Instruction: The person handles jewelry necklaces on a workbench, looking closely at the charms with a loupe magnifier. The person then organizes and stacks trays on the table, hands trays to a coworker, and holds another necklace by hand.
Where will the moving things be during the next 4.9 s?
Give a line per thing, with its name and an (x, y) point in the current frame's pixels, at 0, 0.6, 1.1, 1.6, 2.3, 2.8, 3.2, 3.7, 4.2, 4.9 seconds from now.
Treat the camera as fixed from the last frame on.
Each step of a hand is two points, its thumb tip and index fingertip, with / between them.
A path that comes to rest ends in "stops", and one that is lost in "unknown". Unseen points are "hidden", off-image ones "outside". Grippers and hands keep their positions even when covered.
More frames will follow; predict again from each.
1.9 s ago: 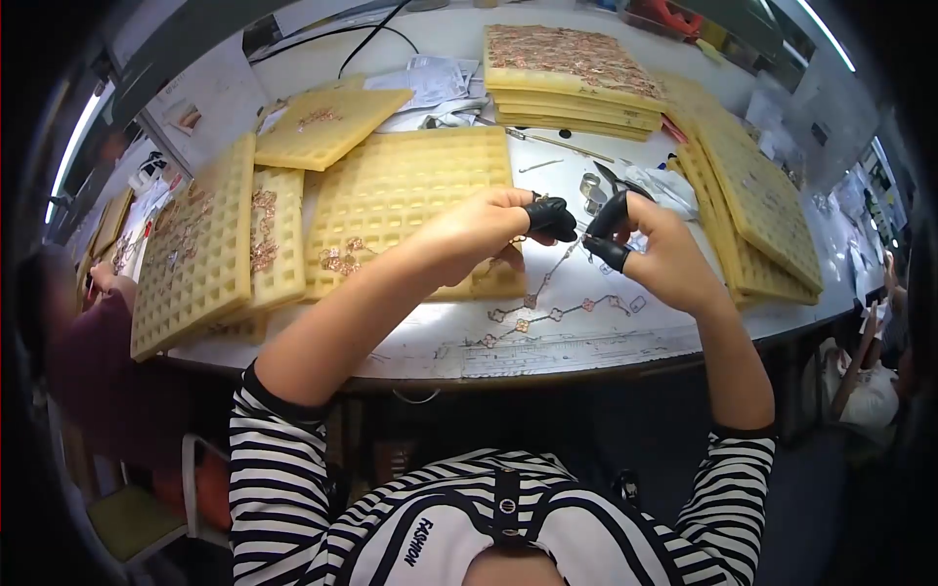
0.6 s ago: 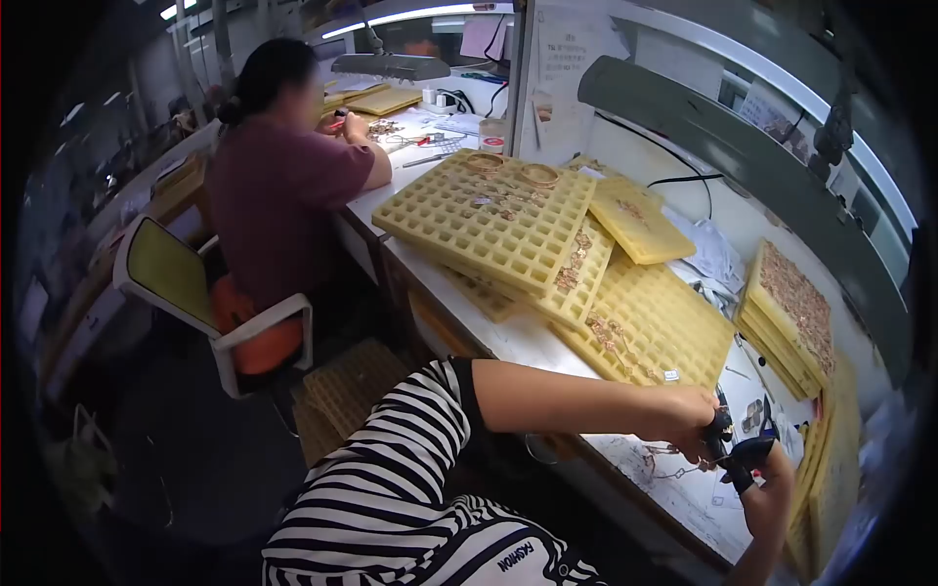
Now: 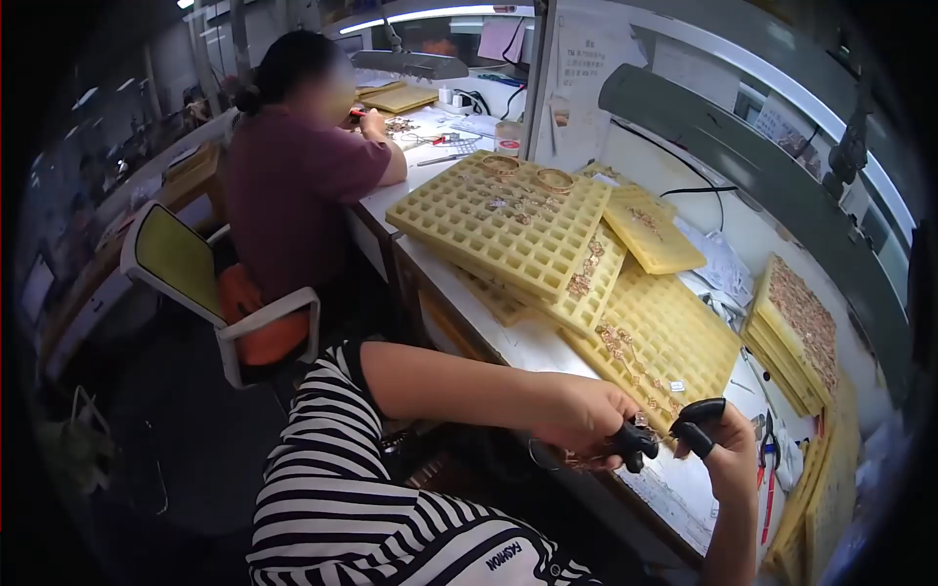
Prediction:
rose-gold charm necklace: (594, 457) (428, 153) (384, 144) (386, 149) (397, 144) stops
rose-gold charm necklace: (575, 459) (427, 164) hidden hidden hidden hidden hidden hidden hidden hidden
left hand: (651, 440)/(649, 450) (407, 107)/(432, 95) (358, 125)/(370, 116) (362, 135)/(378, 128) (366, 126)/(381, 117) (357, 129)/(377, 114) (357, 129)/(380, 114) (353, 127)/(379, 111) (360, 133)/(397, 115) (351, 132)/(385, 121)
right hand: (687, 428)/(692, 418) (778, 413)/(775, 407) (767, 413)/(765, 407) unknown

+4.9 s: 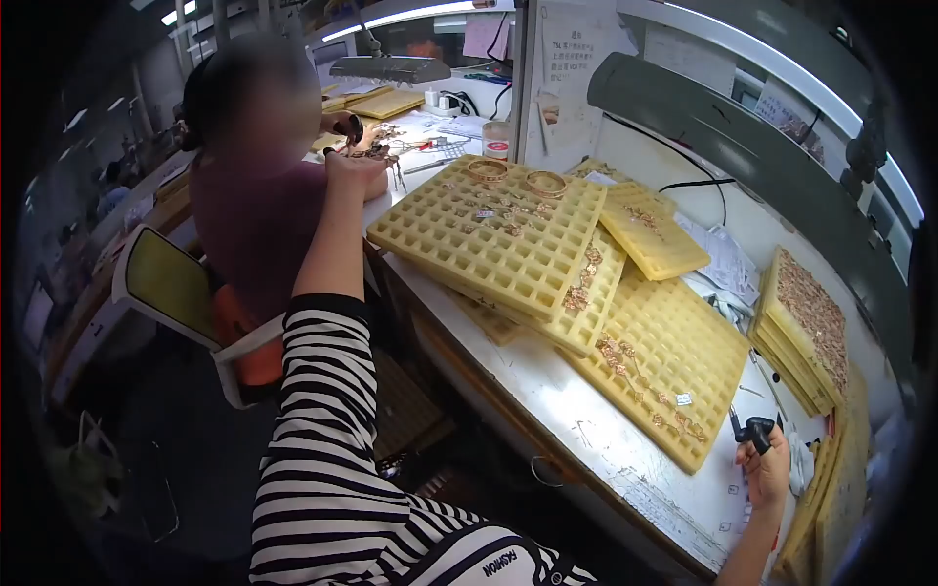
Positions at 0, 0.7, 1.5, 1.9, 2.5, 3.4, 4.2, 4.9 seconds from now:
left hand: (330, 145)/(365, 131) (327, 150)/(357, 131) (328, 150)/(358, 136) (336, 149)/(365, 154) (430, 116)/(454, 109) (672, 391)/(677, 388) (664, 390)/(667, 386) (686, 382)/(694, 375)
right hand: (758, 430)/(755, 425) (755, 429)/(752, 428) (755, 431)/(752, 430) (755, 429)/(751, 426) (759, 430)/(752, 428) (740, 452)/(739, 444) (733, 465)/(738, 458) (748, 458)/(752, 446)

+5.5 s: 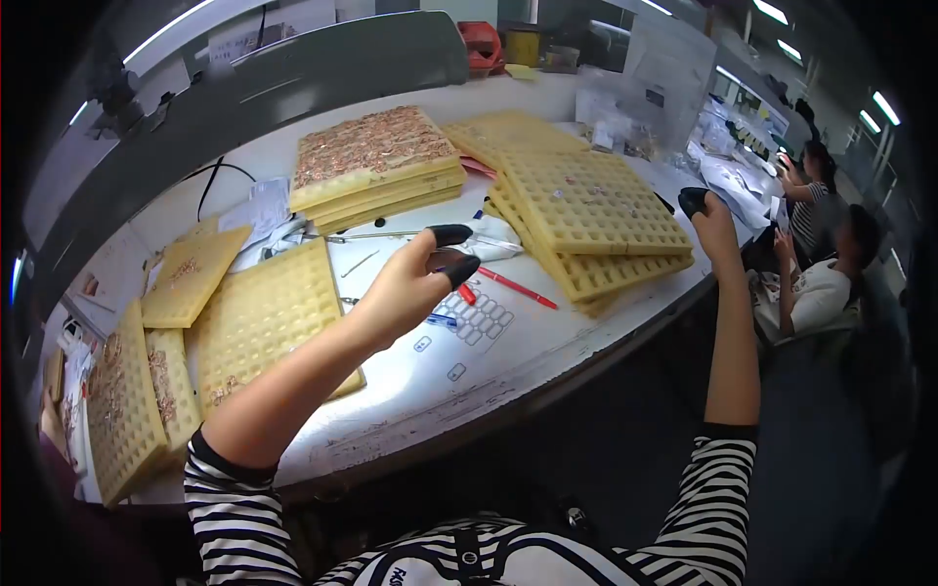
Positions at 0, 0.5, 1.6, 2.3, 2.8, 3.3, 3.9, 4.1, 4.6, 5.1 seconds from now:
yellow grid tray with a few tagged charms: (589, 198) (599, 187) (600, 203) (628, 126) (594, 118) (572, 117) (520, 119) (529, 147) (566, 180) (615, 152)
yellow grid tray: (601, 270) (601, 270) (609, 270) (652, 189) (614, 186) (582, 183) (554, 187) (538, 243) (518, 238) (561, 186)
left hand: (469, 268)/(468, 244) (550, 188)/(549, 184) (577, 232)/(574, 222) (583, 122)/(585, 115) (519, 88)/(527, 100) (502, 117)/(512, 114) (460, 136)/(472, 127) (494, 171)/(504, 151) (544, 219)/(536, 200) (533, 252)/(534, 239)
right hand: (697, 215)/(685, 197) (682, 216)/(674, 209) (676, 227)/(678, 229) (714, 148)/(709, 148) (686, 138)/(679, 136) (695, 136)/(677, 129) (650, 219)/(647, 194) (668, 210)/(639, 196) (671, 231)/(645, 217) (693, 218)/(671, 199)

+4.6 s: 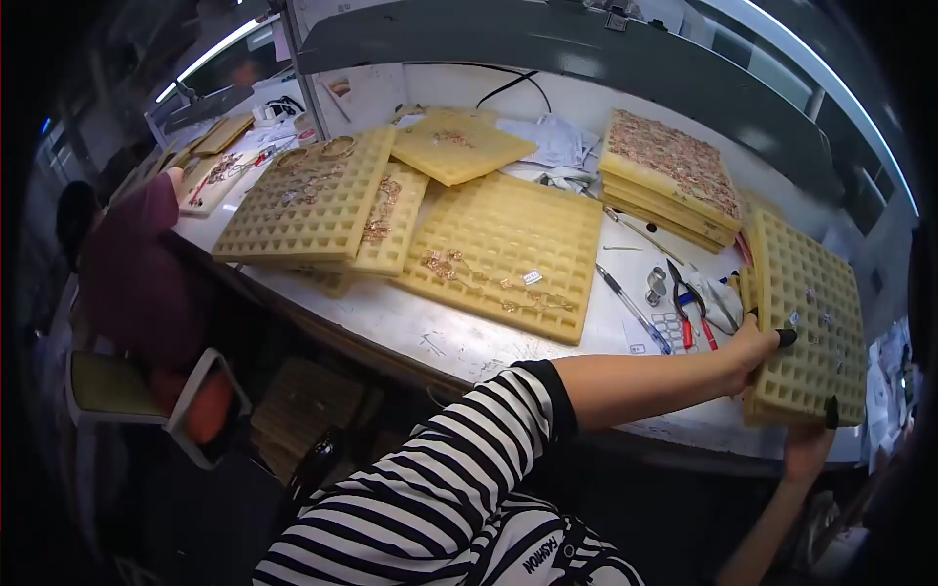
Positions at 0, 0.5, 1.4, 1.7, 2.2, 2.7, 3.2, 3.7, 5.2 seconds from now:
yellow grid tray with a few tagged charms: (809, 315) (840, 318) (888, 357) (891, 359) (907, 360) hidden hidden (841, 337) hidden
yellow grid tray: (759, 330) (798, 314) (859, 351) (862, 352) (879, 340) (904, 338) (889, 326) (811, 358) hidden
yellow grid tray with two rows of necklaces: (782, 370) (782, 370) (796, 344) (790, 352) (793, 343) (744, 353) (743, 351) (741, 345) (783, 331)
left hand: (791, 334)/(787, 314) (771, 351)/(769, 340) (789, 321)/(785, 324) (786, 344)/(792, 337) (751, 332)/(765, 307) (690, 339)/(685, 305) (694, 359)/(677, 312) (697, 361)/(684, 317) (769, 301)/(758, 306)
right hand: (833, 403)/(824, 380) (849, 405)/(845, 380) (885, 448)/(887, 424) unknown

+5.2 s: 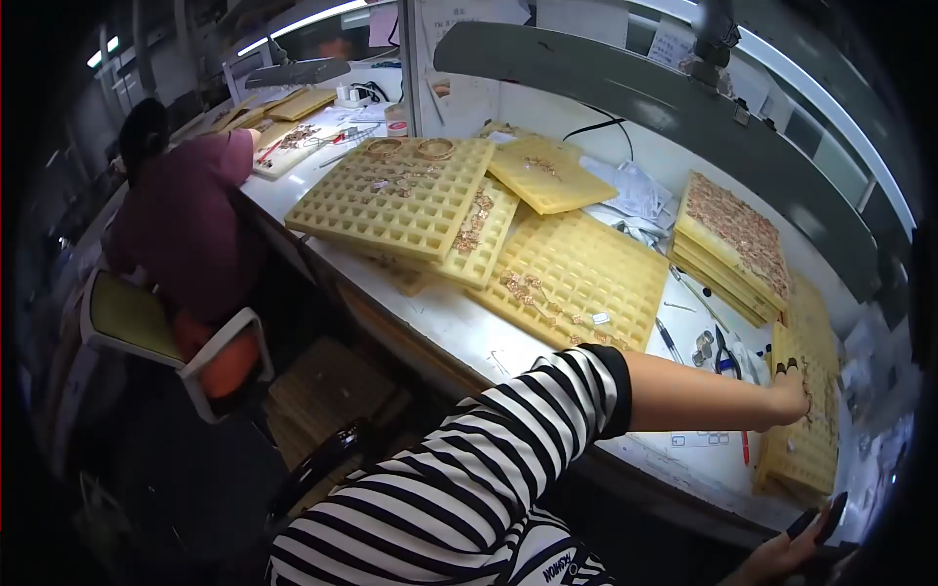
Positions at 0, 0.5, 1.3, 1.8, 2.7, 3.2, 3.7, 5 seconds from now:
left hand: (797, 375)/(787, 380) (577, 391)/(587, 370) (292, 209)/(308, 180) (297, 211)/(297, 189) (584, 392)/(611, 378) (643, 512)/(647, 507) unknown
right hand: (807, 514)/(825, 508) (716, 418)/(719, 407) (537, 244)/(532, 236) (598, 314)/(598, 297) (629, 434)/(626, 429) outside (799, 571)/(806, 566) (630, 552)/(628, 553)

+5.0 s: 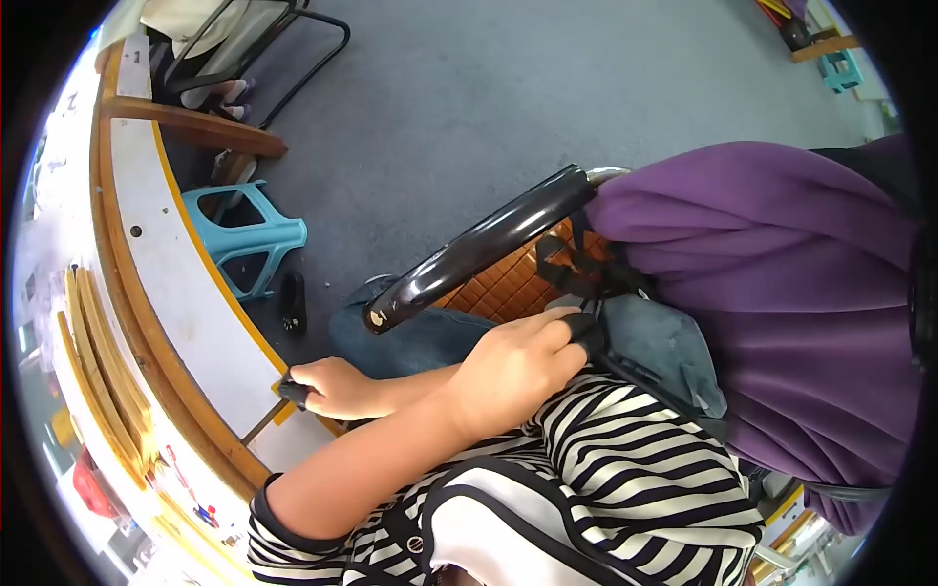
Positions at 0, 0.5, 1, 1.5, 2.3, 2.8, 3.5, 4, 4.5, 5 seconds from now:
left hand: (561, 367)/(568, 357) (574, 296)/(618, 260) (685, 323)/(739, 303) (769, 345)/(820, 334) (869, 453)/(863, 399) unknown
right hand: (302, 394)/(304, 389) (329, 377)/(327, 370) (579, 431)/(579, 424) (599, 468)/(610, 449) (592, 466)/(605, 432) (661, 411)/(669, 391) (694, 449)/(688, 452) (774, 501)/(779, 497) (785, 485)/(792, 477) (565, 559)/(576, 551)

